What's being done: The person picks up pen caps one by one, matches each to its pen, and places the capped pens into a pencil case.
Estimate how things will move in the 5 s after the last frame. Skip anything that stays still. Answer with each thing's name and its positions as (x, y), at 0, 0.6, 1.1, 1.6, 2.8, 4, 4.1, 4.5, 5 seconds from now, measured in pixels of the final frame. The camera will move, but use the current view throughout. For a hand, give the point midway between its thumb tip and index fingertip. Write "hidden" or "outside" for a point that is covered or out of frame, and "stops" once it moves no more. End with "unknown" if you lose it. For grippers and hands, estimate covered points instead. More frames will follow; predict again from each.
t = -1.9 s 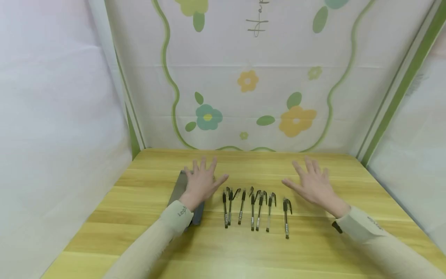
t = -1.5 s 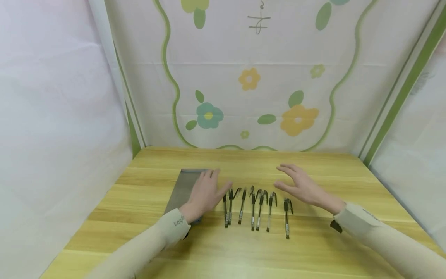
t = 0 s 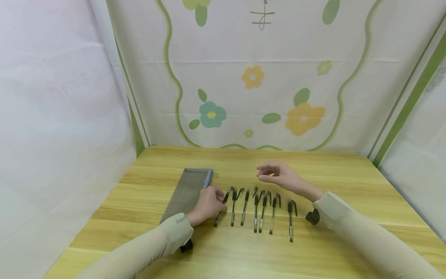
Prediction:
black gel pen: (222, 209) (220, 208) (216, 202) (212, 204) (214, 205) (214, 204) (213, 204) (216, 202) (221, 196)
clear pen cap with black clip: (232, 192) (232, 192) (232, 192) (232, 192) (234, 194) (235, 193) (235, 192) (236, 186) (249, 177)
black gel pen: (233, 208) (233, 208) (233, 208) (233, 208) (233, 208) (230, 198) stops
left hand: (226, 203) (224, 202) (219, 198) (215, 200) (216, 201) (216, 198) (216, 199) (218, 196) (224, 190)
right hand: (260, 174) (248, 182) (237, 183) (233, 186) (234, 190) (235, 192) (235, 192) (238, 185) (254, 175)

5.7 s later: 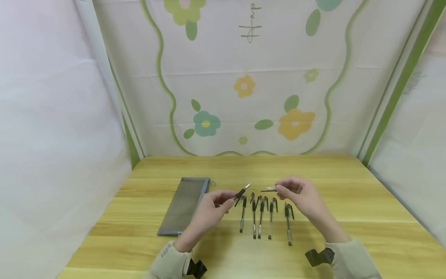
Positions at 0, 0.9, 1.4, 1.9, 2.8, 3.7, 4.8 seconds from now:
black gel pen: (234, 199) (242, 213) stops
clear pen cap with black clip: (270, 189) (271, 204) (268, 207) (263, 213) (265, 210) (263, 214) (262, 214)
left hand: (236, 200) (244, 215) stops
right hand: (278, 189) (278, 204) (276, 205) (271, 210) (273, 210) (271, 215) (270, 215)

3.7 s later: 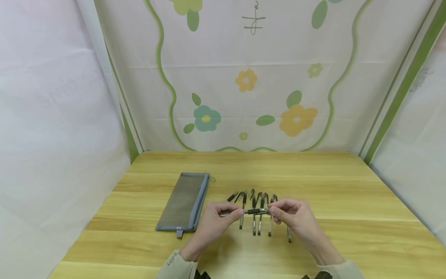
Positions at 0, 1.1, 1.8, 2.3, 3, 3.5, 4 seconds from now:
black gel pen: (244, 212) (243, 213) (245, 201) (227, 188) (223, 189) (217, 189) (217, 195)
clear pen cap with black clip: (264, 212) (263, 211) (260, 192) (242, 177) (234, 175) (226, 175) (226, 182)
left hand: (244, 214) (244, 215) (239, 206) (218, 199) (216, 204) (213, 204) (211, 211)
right hand: (272, 213) (271, 213) (267, 188) (248, 172) (238, 171) (230, 171) (230, 177)

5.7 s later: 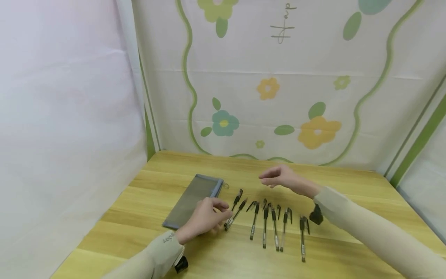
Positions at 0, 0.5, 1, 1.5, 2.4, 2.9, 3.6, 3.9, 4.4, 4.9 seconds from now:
black gel pen: (236, 214) (236, 214) (241, 215) (244, 217) (245, 216) (245, 216) (245, 213) (243, 210) (238, 210) (236, 209)
left hand: (231, 213) (238, 213) (242, 218) (238, 225) (244, 219) (244, 220) (242, 219) (239, 218) (235, 216) (234, 216)
right hand: (263, 181) (281, 196) (281, 197) (282, 198) (279, 203) (278, 202) (274, 197) (269, 195) (256, 198) (254, 203)

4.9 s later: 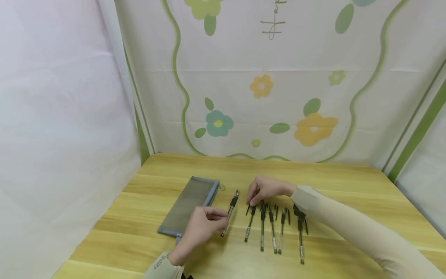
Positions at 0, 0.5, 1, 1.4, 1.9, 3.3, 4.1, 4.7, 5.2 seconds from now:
black gel pen: (230, 214) (231, 214) (231, 213) (231, 214) (231, 215) (245, 222) (257, 228) (259, 231) (260, 234)
clear pen cap with black clip: (249, 207) (249, 207) (248, 207) (248, 207) (247, 196) (297, 210) (294, 209) (290, 212) (289, 215)
left hand: (228, 221) (229, 221) (228, 220) (228, 221) (229, 223) (243, 229) (250, 236) (251, 240) (252, 243)
right hand: (250, 205) (250, 207) (249, 207) (249, 208) (250, 198) (303, 214) (301, 216) (298, 216) (295, 217)

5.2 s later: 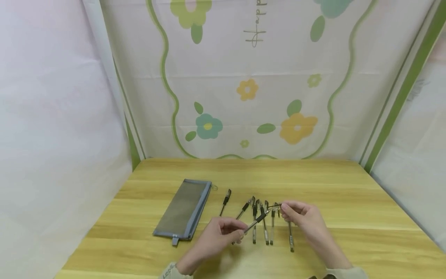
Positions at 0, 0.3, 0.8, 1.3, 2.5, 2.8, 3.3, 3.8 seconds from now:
clear pen cap with black clip: (277, 206) (276, 207) (273, 212) stops
left hand: (245, 233) (246, 234) (246, 235) (243, 229) (236, 222) (237, 223) (237, 226) (237, 227)
right hand: (283, 208) (282, 210) (279, 214) stops

